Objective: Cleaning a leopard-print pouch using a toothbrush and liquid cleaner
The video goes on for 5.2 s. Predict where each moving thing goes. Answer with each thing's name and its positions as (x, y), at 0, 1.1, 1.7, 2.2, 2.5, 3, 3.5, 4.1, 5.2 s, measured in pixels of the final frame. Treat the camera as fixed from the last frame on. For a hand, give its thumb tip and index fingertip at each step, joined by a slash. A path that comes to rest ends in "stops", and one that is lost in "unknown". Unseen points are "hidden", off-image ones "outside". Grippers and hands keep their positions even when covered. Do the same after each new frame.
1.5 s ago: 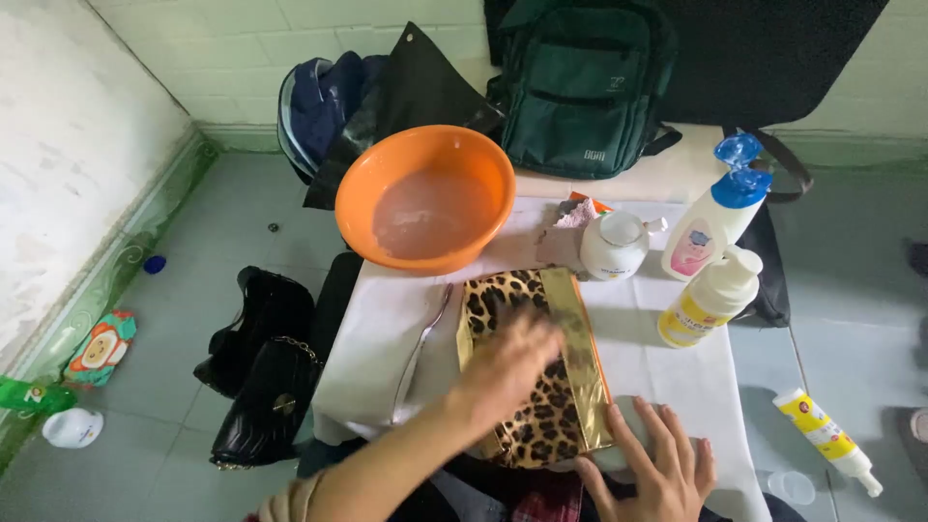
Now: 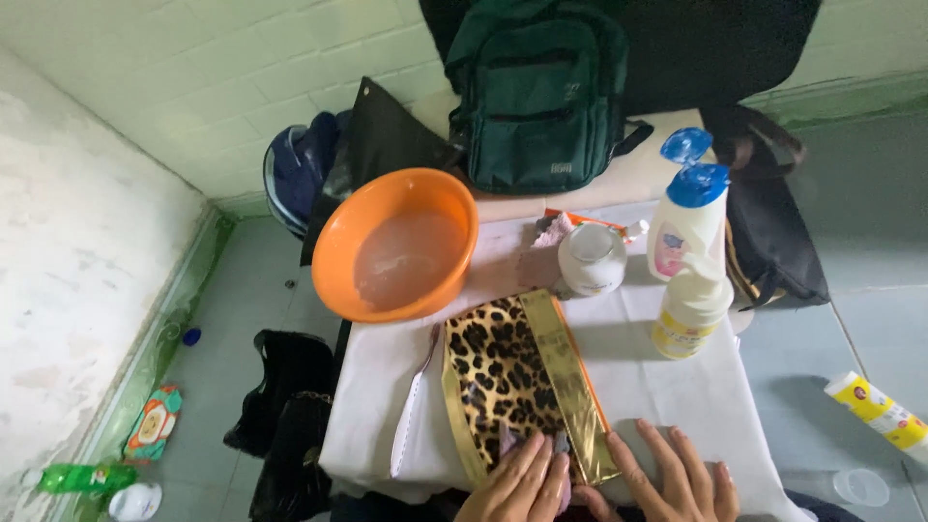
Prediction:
pink cleaning cloth: (532, 452) (511, 365) (519, 332) (569, 410) (556, 388) (526, 410) (459, 332) (458, 306) (461, 307)
left hand: (565, 477)/(561, 458) (542, 403)/(532, 362) (528, 343)/(538, 319) (582, 454)/(590, 411) (585, 420)/(575, 379) (554, 444)/(544, 403) (462, 332)/(472, 321) (461, 306)/(463, 301) (507, 343)/(469, 309)
right hand: (577, 482)/(616, 432) (597, 486)/(590, 446) (590, 487)/(586, 453) (592, 489)/(602, 448) (598, 485)/(603, 444) (590, 481)/(599, 454) (595, 471)/(608, 443) (603, 459)/(615, 433) (601, 459)/(608, 433)

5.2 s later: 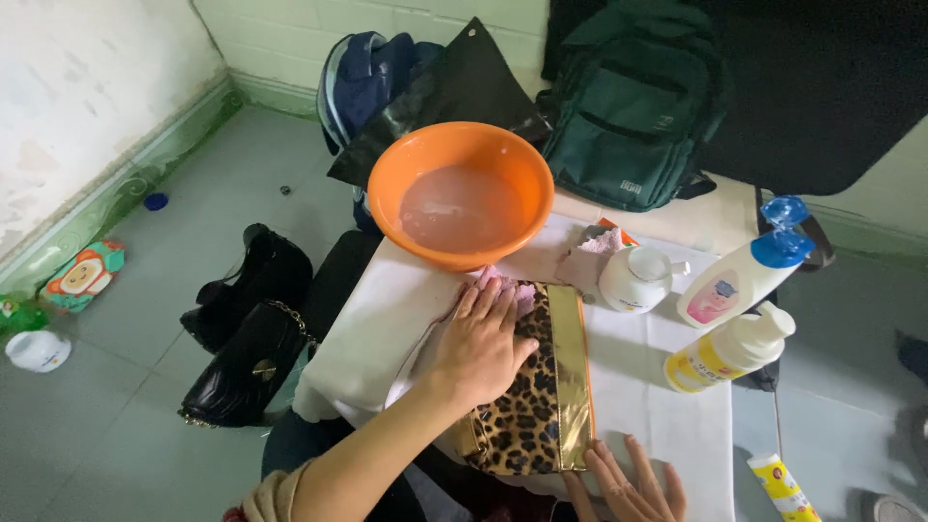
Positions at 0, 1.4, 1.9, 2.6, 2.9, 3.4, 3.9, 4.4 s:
leopard-print pouch with gold trim: (526, 378) (499, 367) (503, 366) (505, 368) (500, 370) (501, 371) (506, 365) (506, 376)
pink cleaning cloth: (502, 291) (525, 358) (508, 341) (484, 320) (502, 418) (514, 416) (371, 335) (384, 348)
left hand: (537, 341)/(506, 296) (535, 419)/(531, 370) (536, 403)/(513, 346) (521, 368)/(487, 334) (532, 491)/(516, 432) (528, 478)/(538, 429) (365, 354)/(378, 320) (470, 424)/(442, 367)
right hand: (573, 476)/(591, 455) (519, 486)/(542, 449) (515, 483)/(528, 458) (509, 469)/(538, 444) (529, 479)/(532, 454) (533, 484)/(536, 443) (553, 468)/(567, 430) (549, 417)/(563, 427)

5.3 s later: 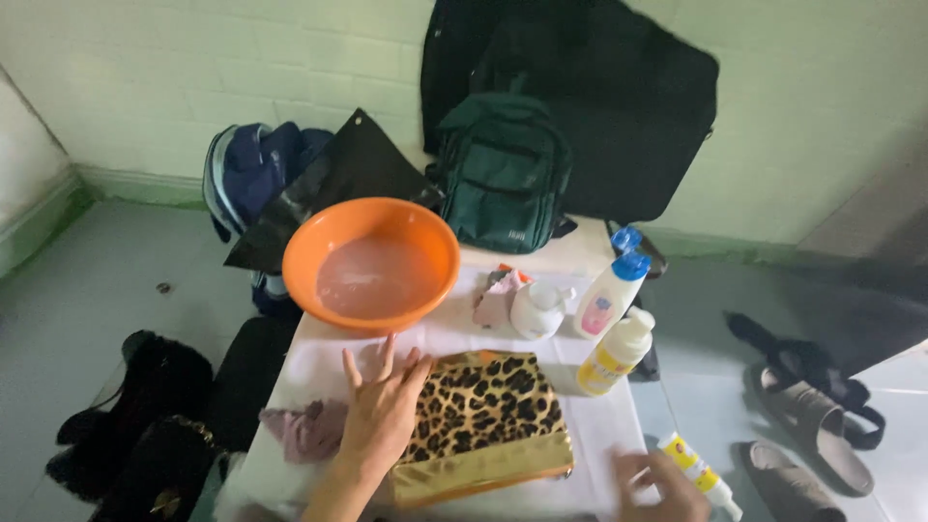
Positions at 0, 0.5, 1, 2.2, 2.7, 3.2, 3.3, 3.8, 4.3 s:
white bottle with blue flip cap: (609, 297) (607, 294) (533, 465) (464, 385) (455, 379) (465, 355) (470, 357) (482, 378) (477, 376)
right hand: (616, 462)/(619, 470) (603, 308)/(609, 286) (576, 462)/(542, 410) (432, 394)/(464, 358) (442, 385)/(463, 364) (457, 348)/(474, 329) (461, 355)/(478, 321) (467, 372)/(496, 337) (480, 369)/(495, 342)

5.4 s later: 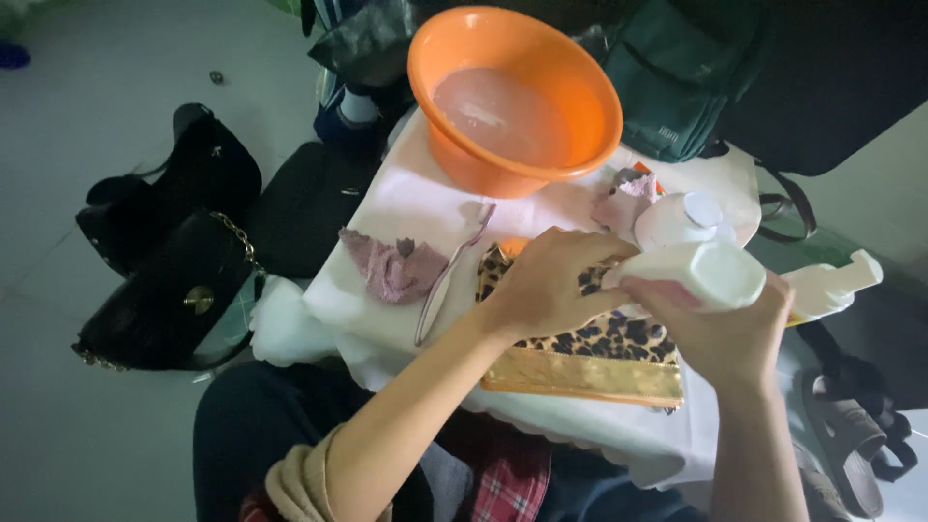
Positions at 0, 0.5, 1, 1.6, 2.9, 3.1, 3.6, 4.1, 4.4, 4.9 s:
white bottle with blue flip cap: (682, 283) (628, 304) (494, 70) (487, 67) (594, 159) (567, 263) (551, 263) (532, 231) (528, 218) (544, 207)
left hand: (628, 297)/(634, 259) (660, 281)/(663, 271) (499, 86)/(497, 87) (486, 92)/(483, 93) (590, 182)/(582, 183) (556, 269)/(558, 270) (541, 277)/(562, 284) (544, 268)/(537, 258) (537, 241)/(533, 238) (548, 231)/(548, 229)
right hand: (636, 286)/(675, 265) (601, 371)/(598, 326) (593, 367)/(640, 336) (597, 373)/(640, 350) (636, 391)/(670, 373) (637, 392)/(674, 370) (640, 407)/(667, 372) (632, 406)/(664, 373) (633, 408)/(659, 371) (624, 406)/(653, 370)

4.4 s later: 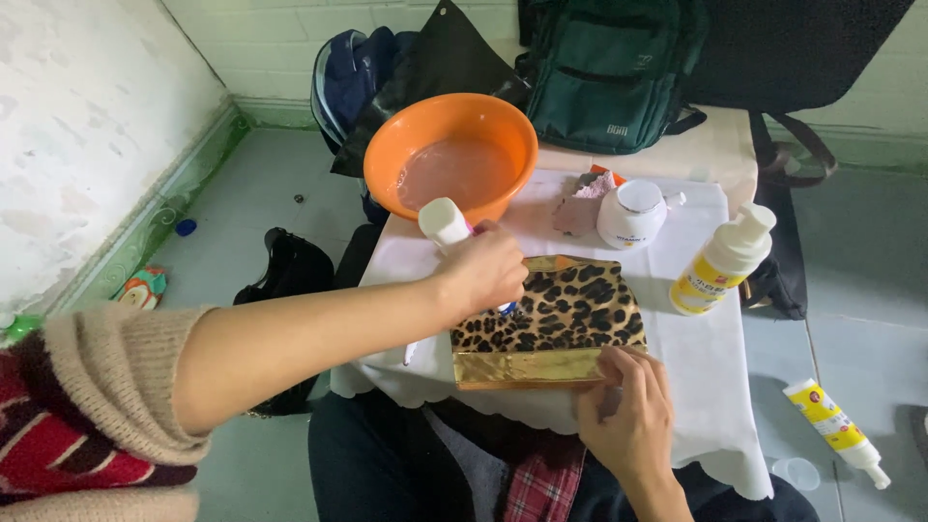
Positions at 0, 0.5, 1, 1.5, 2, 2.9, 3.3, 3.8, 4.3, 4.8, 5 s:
white bottle with blue flip cap: (465, 249) (470, 238) (468, 237) (448, 240) (456, 239) (521, 219) (541, 203) (555, 180) (529, 202) stops
left hand: (482, 264)/(482, 262) (483, 255)/(487, 253) (472, 246)/(484, 249) (470, 248)/(460, 260) (446, 225)/(440, 227) (546, 227)/(541, 192) (539, 222)/(523, 199) (552, 212)/(535, 167) (483, 261)/(476, 252) (461, 289)/(445, 301) (450, 274)/(433, 296)
right hand: (602, 387)/(607, 349) (592, 386)/(602, 349) (593, 388)/(601, 348) (591, 392)/(598, 353) (589, 389)/(589, 368) (590, 390)/(589, 374) (607, 384)/(618, 344) (597, 383)/(615, 340) (615, 301)/(642, 291) (623, 293)/(630, 311) (632, 268)/(641, 285)

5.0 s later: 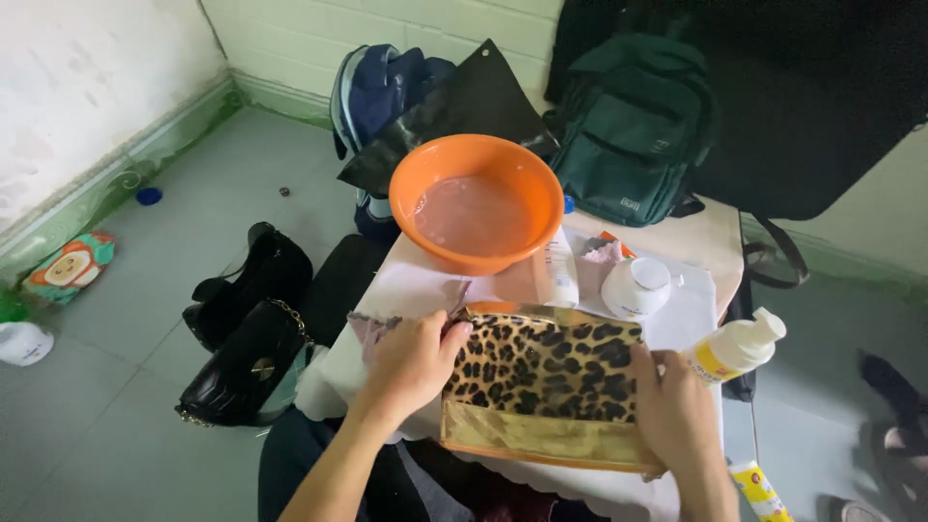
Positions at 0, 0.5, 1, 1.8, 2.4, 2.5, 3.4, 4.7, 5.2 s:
leopard-print pouch with gold trim: (545, 386) (507, 244) (535, 195) (580, 117) (606, 325) (589, 361) (551, 412) (560, 412) (560, 412)
purple and white toothbrush: (463, 294) (463, 294) (463, 294) (463, 294) (463, 294) (463, 294) (538, 384) (553, 362) (677, 271)
left hand: (463, 326)/(440, 344) (413, 195)/(390, 233) (433, 197)/(413, 208) (450, 305)/(439, 276) (448, 351)/(442, 343) (447, 352)/(441, 345) (485, 428)/(504, 402) (478, 402)/(504, 369) (637, 256)/(625, 259)
right hand: (640, 353)/(641, 368) (594, 201)/(606, 218) (591, 118)/(619, 147) (638, 22)/(654, 35) (713, 350)/(706, 346) (695, 391)/(684, 383) (625, 448)/(637, 438) (689, 428)/(713, 428) (680, 427)/(726, 418)

